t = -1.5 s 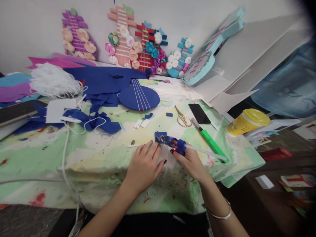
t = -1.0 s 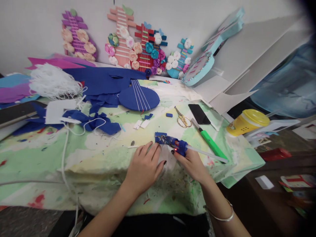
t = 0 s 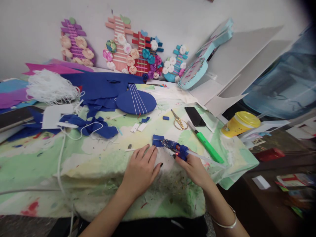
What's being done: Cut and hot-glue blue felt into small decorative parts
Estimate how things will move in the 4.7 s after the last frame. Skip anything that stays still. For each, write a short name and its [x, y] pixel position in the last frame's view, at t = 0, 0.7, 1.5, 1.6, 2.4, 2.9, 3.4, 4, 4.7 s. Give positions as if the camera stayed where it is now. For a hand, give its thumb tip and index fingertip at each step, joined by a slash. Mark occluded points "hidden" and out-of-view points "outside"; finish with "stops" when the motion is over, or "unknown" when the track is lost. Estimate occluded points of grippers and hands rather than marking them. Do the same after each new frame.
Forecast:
blue hot glue gun: [177, 149] [199, 147] [224, 139] [225, 139] [239, 142] stops
left hand: [159, 162]/[157, 149] [151, 133]/[156, 132] [154, 136]/[158, 137] [154, 136]/[158, 137] [154, 137]/[157, 133] [155, 139]/[156, 139] [158, 140]/[157, 136] [159, 133]/[159, 132] [157, 135]/[158, 137]
right hand: [176, 156]/[175, 155] [191, 153]/[192, 154] [228, 142]/[219, 136] [212, 138]/[205, 132] [162, 137]/[156, 135] [162, 140]/[159, 139] [162, 140]/[159, 137] [160, 138]/[163, 136] [202, 136]/[199, 134]

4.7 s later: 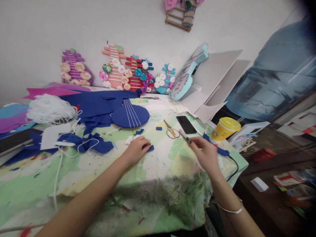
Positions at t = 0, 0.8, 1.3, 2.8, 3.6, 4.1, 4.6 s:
blue hot glue gun: [217, 149] [210, 145] [216, 139] [165, 150] [167, 152] [178, 153] [188, 154]
left hand: [150, 146]/[151, 147] [151, 149]/[153, 150] [150, 148]/[152, 152] [143, 147]/[148, 141] [143, 146]/[148, 142] [144, 144]/[148, 142] [148, 150]/[149, 145]
right hand: [190, 143]/[188, 141] [214, 150]/[213, 144] [219, 151]/[218, 143] [166, 159]/[171, 164] [167, 161]/[172, 167] unknown

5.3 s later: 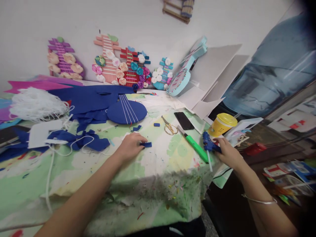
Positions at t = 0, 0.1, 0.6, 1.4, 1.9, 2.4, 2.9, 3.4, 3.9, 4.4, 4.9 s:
small folded blue felt piece: [147, 145] [147, 145] [147, 145] [148, 144] [149, 145] [149, 144] [149, 144] [148, 144] [147, 144] [144, 145] [152, 116]
left hand: [142, 146]/[148, 143] [143, 145]/[148, 143] [144, 146]/[145, 145] [144, 146]/[144, 146] [144, 145]/[145, 147] [146, 143]/[146, 148] [147, 145]/[146, 149] [144, 149]/[148, 149] [144, 150]/[147, 149] [140, 135]/[142, 132] [148, 112]/[143, 110]
right hand: [217, 151]/[212, 141] [218, 150]/[211, 138] [156, 145]/[154, 140] [156, 144]/[151, 145] [156, 145]/[150, 146] [156, 145]/[151, 147] [156, 145]/[151, 146] [153, 145]/[148, 142] [151, 148]/[146, 144] [150, 147]/[146, 147] [153, 118]/[154, 115]

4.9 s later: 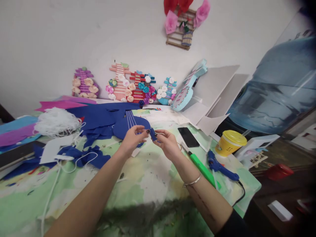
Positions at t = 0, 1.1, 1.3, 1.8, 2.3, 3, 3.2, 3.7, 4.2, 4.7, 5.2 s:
small folded blue felt piece: [153, 134] [141, 131] [141, 131] [141, 131] [142, 132] [142, 133] [142, 132] [143, 133] [145, 136] stops
gold-handled scissors: hidden [166, 140] [168, 140] [155, 143] [155, 144] stops
left hand: [150, 130]/[145, 128] [143, 133]/[141, 133] [144, 134]/[143, 133] [143, 134]/[142, 133] [145, 136]/[143, 134] [145, 136]/[144, 134] [145, 136]/[144, 134] [146, 137]/[145, 133] [148, 140]/[147, 136] stops
right hand: [155, 136]/[155, 133] [170, 146]/[173, 141] [171, 146]/[172, 140] [150, 151]/[156, 147] [149, 153]/[155, 149] [149, 152]/[154, 151] stops

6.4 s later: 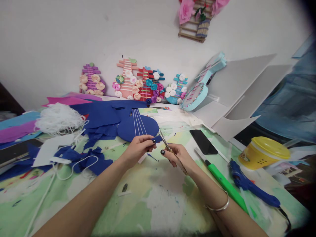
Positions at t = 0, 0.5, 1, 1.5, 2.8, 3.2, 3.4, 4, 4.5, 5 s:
right hand: [160, 152]/[166, 157] [158, 154]/[167, 159] [158, 152]/[169, 160] [158, 151]/[170, 160] [159, 154]/[169, 159] [158, 154]/[172, 159] [158, 153]/[172, 160] [159, 151]/[172, 159] [163, 148]/[171, 153] [160, 153]/[171, 156]

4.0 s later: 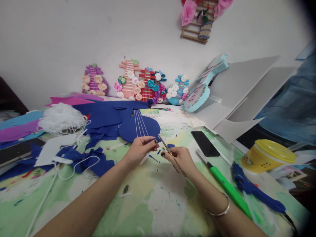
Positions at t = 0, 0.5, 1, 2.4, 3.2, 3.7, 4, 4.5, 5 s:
small folded blue felt piece: [158, 139] [157, 139] [158, 140] [158, 139] [159, 141] [159, 144] [163, 149] [168, 146] [167, 149]
gold-handled scissors: [170, 152] [174, 149] [171, 152] [173, 150] [171, 151] [180, 155] hidden hidden hidden
left hand: [160, 141]/[160, 142] [160, 143]/[160, 139] [160, 142]/[160, 140] [159, 141]/[160, 141] [161, 144]/[162, 141] [162, 148]/[162, 144] [164, 151]/[162, 147] [166, 150]/[167, 146] [163, 149]/[164, 149]
right hand: [160, 152]/[174, 161] [165, 150]/[173, 154] [162, 155]/[173, 157] [163, 152]/[177, 159] [162, 152]/[173, 157] [186, 155]/[180, 149] [168, 152]/[164, 146] stops

